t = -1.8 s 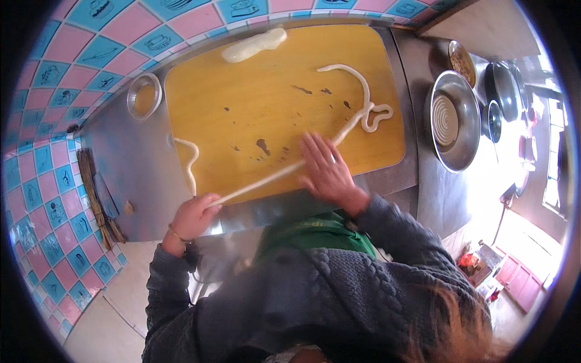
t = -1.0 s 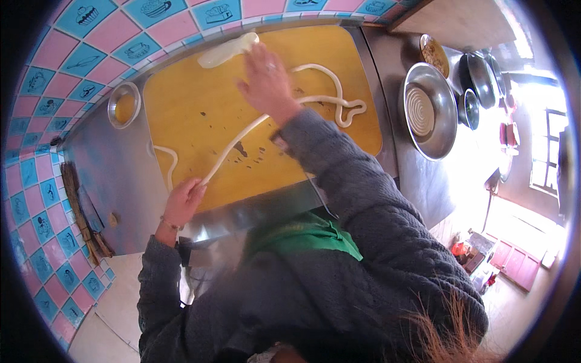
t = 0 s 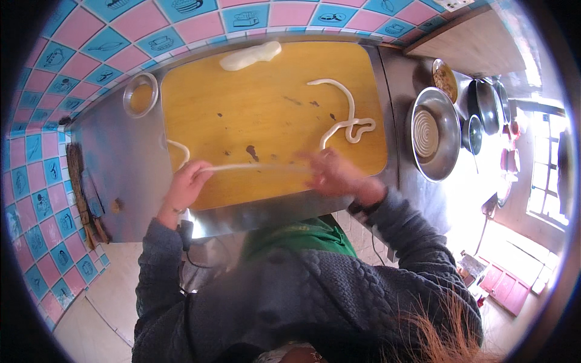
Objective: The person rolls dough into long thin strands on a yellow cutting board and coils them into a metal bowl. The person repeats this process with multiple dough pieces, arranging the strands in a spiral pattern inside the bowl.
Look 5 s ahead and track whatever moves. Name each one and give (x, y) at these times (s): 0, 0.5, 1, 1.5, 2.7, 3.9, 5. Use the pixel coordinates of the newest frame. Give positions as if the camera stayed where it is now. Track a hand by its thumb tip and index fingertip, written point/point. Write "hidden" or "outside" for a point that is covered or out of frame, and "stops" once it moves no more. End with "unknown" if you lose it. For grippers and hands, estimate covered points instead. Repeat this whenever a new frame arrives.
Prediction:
long thin dough strand: (281, 167) (279, 134) (264, 130) (241, 131) (280, 154) (304, 145) (314, 123)
left hand: (211, 176)/(211, 169) (251, 140)/(244, 112) (216, 116)/(205, 92) (199, 144)/(181, 118) (215, 154)/(206, 136) (201, 189)/(198, 183) (147, 183)/(149, 186)
right hand: (311, 178)/(303, 163) (291, 123)/(296, 95) (251, 102)/(254, 72) (246, 120)/(246, 94) (303, 125)/(304, 107) (280, 113)/(284, 89) (232, 111)/(240, 85)

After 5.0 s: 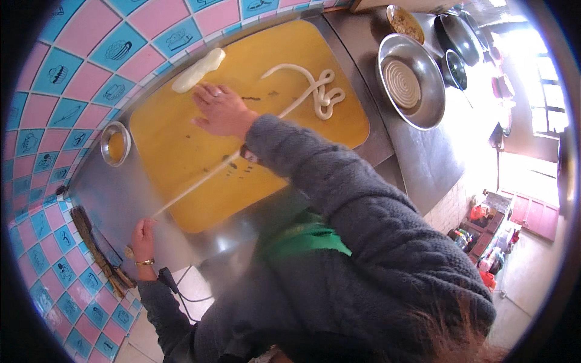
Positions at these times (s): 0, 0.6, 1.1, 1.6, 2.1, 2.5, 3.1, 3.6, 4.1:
long thin dough strand: (286, 112) (248, 140) (239, 151) (257, 136) (262, 119) (469, 153) (391, 91) (369, 98) (361, 58)
left hand: (150, 221)/(153, 223) (108, 256)/(108, 253) (99, 268)/(97, 265) (106, 276)/(106, 276) (162, 227)/(171, 207) (304, 135)/(299, 100) (383, 84)/(385, 76) (375, 97)/(375, 92) (383, 70)/(379, 62)
right hand: (201, 129)/(200, 101) (245, 123)/(246, 96) (246, 138)/(245, 109) (217, 167)/(208, 137) (201, 193)/(203, 207) (483, 168)/(457, 165) (429, 102)/(427, 98) (417, 102)/(413, 96) (407, 108)/(405, 107)

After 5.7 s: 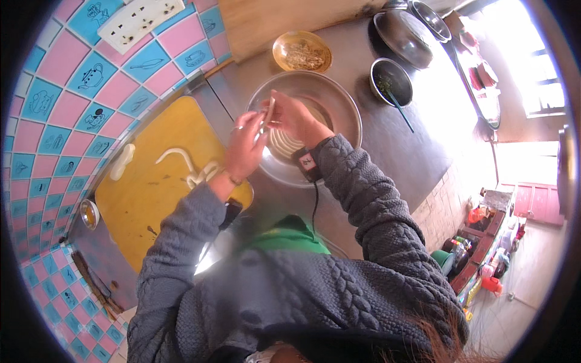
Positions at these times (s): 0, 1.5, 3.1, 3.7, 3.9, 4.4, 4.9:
long thin dough strand: (266, 120) (268, 181) (180, 201) (195, 185) (190, 177) (171, 177) (187, 181)
left hand: (258, 133)/(261, 116) (245, 189)/(249, 174) (222, 200)/(208, 175) (178, 198)/(160, 183) (168, 177)/(150, 164) (171, 189)/(157, 171) (159, 198)/(157, 195)
right hand: (274, 98)/(265, 107) (271, 152)/(266, 141) (205, 200)/(198, 177) (215, 179)/(210, 155) (209, 153)/(206, 133) (169, 167)/(168, 142) (174, 155)/(181, 133)

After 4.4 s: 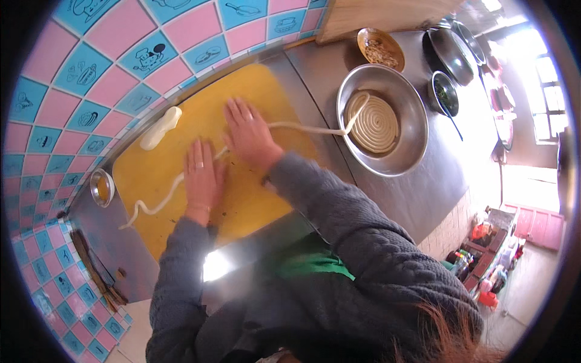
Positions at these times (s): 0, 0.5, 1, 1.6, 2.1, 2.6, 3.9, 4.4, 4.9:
long thin dough strand: (223, 152) (239, 160) (232, 157) (231, 174) (223, 170) (231, 164) (254, 189) (258, 175) (248, 178)
left hand: (219, 166)/(204, 143) (200, 176)/(197, 172) (169, 166)/(175, 174) (175, 184)/(175, 184) (185, 179)/(183, 178) (169, 174)/(171, 176) (239, 167)/(228, 146) (246, 168)/(233, 144) (214, 177)/(198, 154)
right hand: (226, 139)/(230, 110) (230, 127)/(239, 104) (257, 139)/(260, 113) (250, 171)/(250, 141) (247, 173)/(246, 141) (264, 159)/(258, 138) (277, 172)/(269, 150) (263, 162)/(257, 135) (272, 158)/(273, 126)

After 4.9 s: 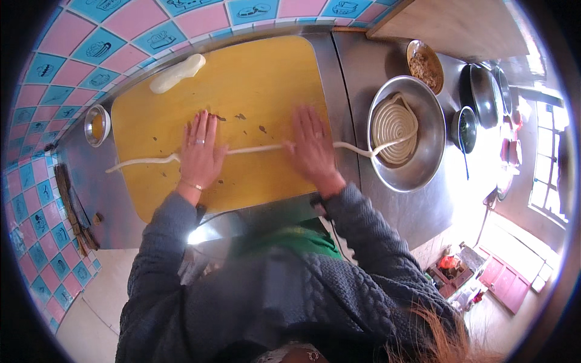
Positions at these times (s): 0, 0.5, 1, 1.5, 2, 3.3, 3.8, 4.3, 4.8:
long thin dough strand: (256, 149) (211, 144) (255, 149) (311, 145) (369, 177) (297, 185) (280, 162) (239, 165) (226, 167)
left hand: (220, 138)/(210, 110) (262, 138)/(246, 107) (230, 163)/(226, 135) (282, 169)/(290, 141) (362, 197)/(371, 180) (367, 200)/(375, 186) (359, 175)/(369, 155) (232, 164)/(225, 136) (200, 179)/(188, 152)
right hand: (286, 134)/(298, 103) (249, 142)/(247, 114) (276, 161)/(279, 133) (406, 115)/(411, 117) (419, 111)/(419, 112) (397, 155)/(397, 157) (391, 165)/(393, 164) (246, 169)/(244, 144) (264, 152)/(274, 124)

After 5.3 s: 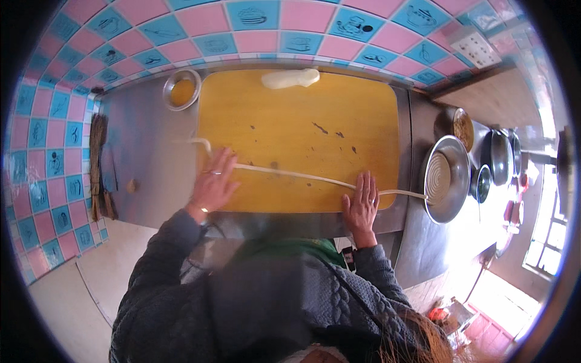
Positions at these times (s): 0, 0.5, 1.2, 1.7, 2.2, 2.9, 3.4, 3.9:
long thin dough strand: (295, 174) (330, 160) (347, 169) (317, 171) (327, 169) (343, 156) (397, 111) (454, 75)
left hand: (235, 181)/(235, 156) (204, 144)/(203, 140) (270, 162)/(267, 135) (221, 164)/(213, 141) (209, 166)/(201, 144) (297, 163)/(298, 155) outside/(342, 2) (546, 175)/(536, 128)
right hand: (348, 185)/(365, 166) (284, 171)/(285, 156) (296, 171)/(307, 145) (327, 165)/(342, 144) (331, 170)/(349, 149) (382, 176)/(386, 172) (412, 156)/(411, 150) (421, 141)/(418, 140)

